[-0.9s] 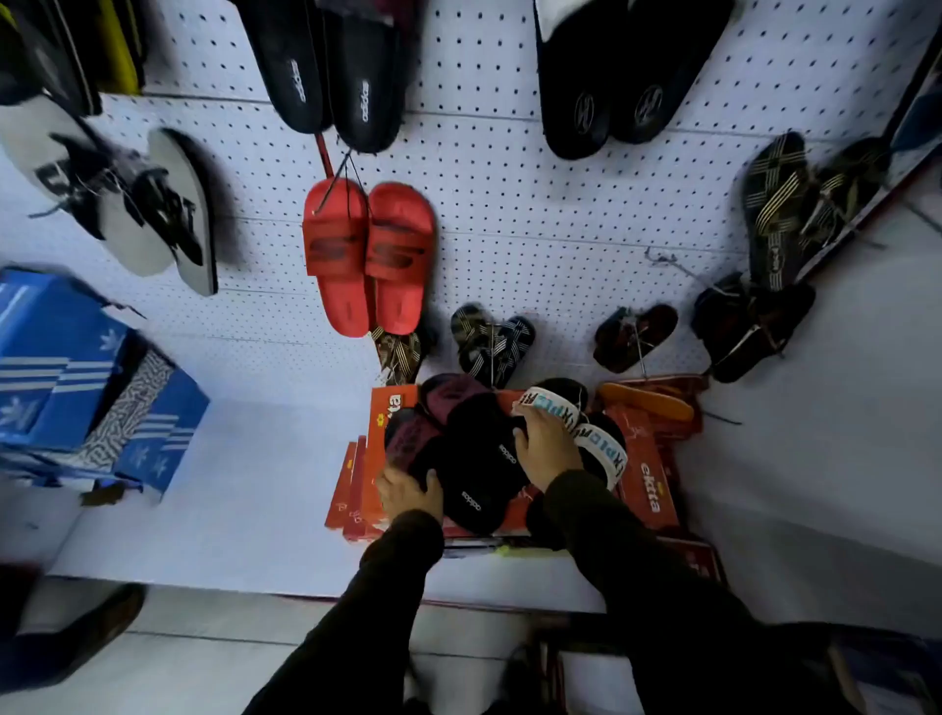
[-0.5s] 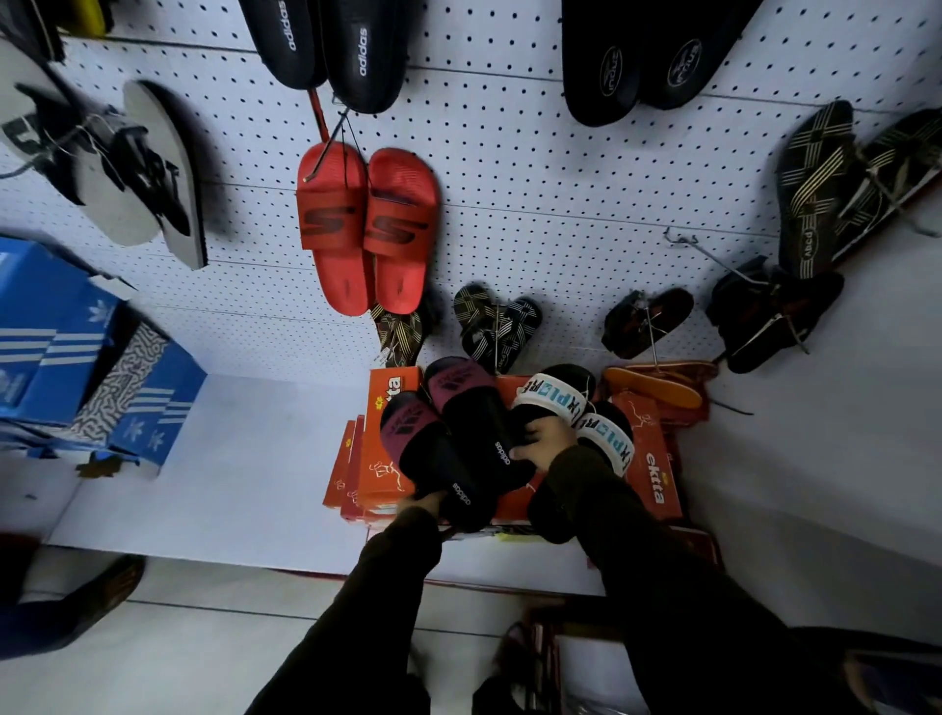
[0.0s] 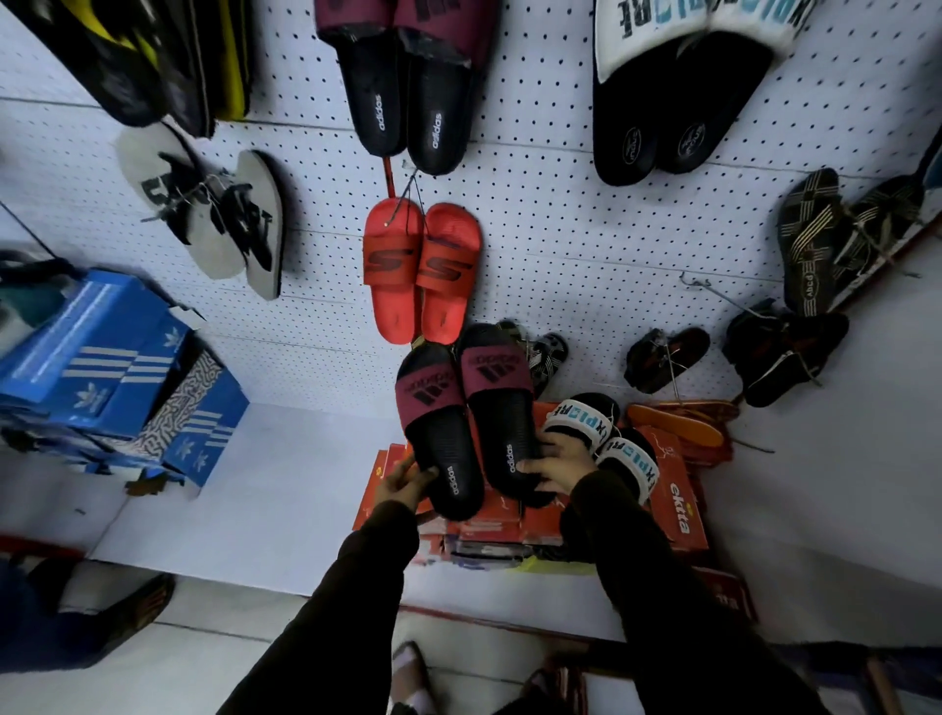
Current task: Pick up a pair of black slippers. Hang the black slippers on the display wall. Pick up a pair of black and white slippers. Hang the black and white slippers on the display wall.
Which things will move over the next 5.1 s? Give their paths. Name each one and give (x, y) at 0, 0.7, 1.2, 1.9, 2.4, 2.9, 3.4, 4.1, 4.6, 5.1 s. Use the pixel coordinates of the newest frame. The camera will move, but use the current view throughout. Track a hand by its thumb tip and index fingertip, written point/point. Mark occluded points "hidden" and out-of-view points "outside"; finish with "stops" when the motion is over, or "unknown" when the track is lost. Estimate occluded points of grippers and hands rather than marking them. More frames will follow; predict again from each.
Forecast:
black slippers with maroon straps: (471, 419) (402, 162) outside (375, 62) (380, 47) stops
black slippers with white Explore straps: (601, 460) (601, 460) (601, 460) (601, 460) (601, 460) (600, 461) (603, 463) (635, 341) (734, 141) outside
left hand: (437, 472)/(424, 455) (348, 245)/(330, 209) (276, 67)/(251, 26) (337, 170)/(318, 149) (451, 355)/(451, 345) (549, 474)/(523, 455) (550, 486)/(537, 484) (559, 403)/(543, 387) (604, 258)/(584, 233) (642, 132)/(615, 122)
right hand: (517, 472)/(528, 442) (471, 266)/(497, 224) (441, 105)/(469, 60) (433, 200)/(458, 174) (527, 355)/(541, 349) (598, 515)/(611, 522) (605, 530)/(612, 517) (645, 425)/(671, 388) (733, 276)/(770, 232) (800, 149)/(834, 102)

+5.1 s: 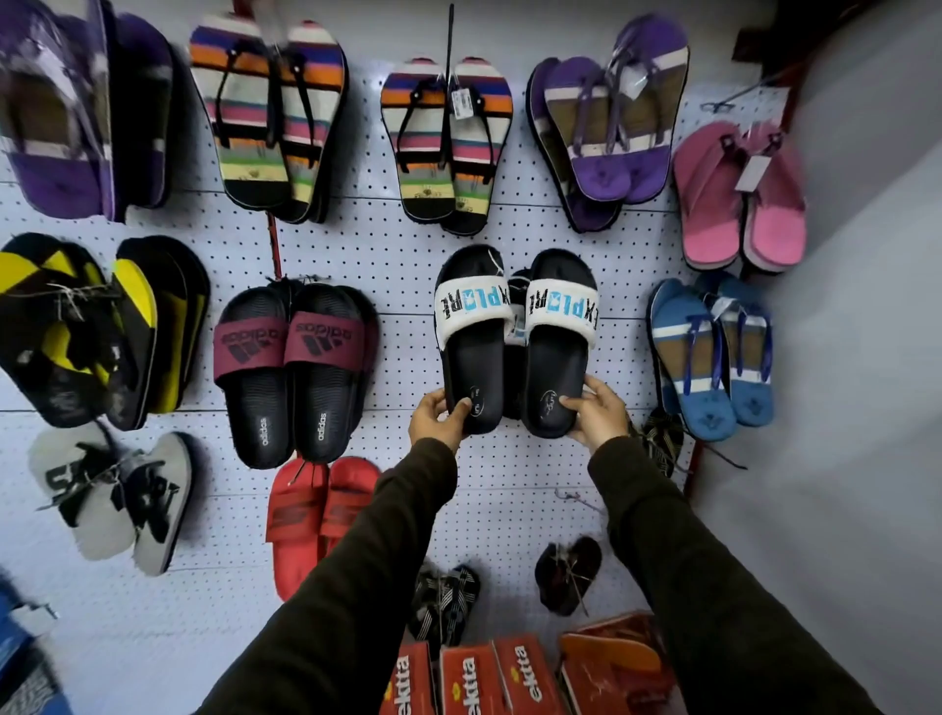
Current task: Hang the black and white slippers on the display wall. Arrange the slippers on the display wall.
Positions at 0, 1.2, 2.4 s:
black slippers with white Explore straps: (517, 341) (506, 352) (486, 351)
left hand: (466, 403)/(452, 397) (500, 366)/(482, 328) (281, 385)/(260, 348)
right hand: (563, 405)/(576, 378) (534, 362)/(549, 330) (302, 379)/(315, 342)

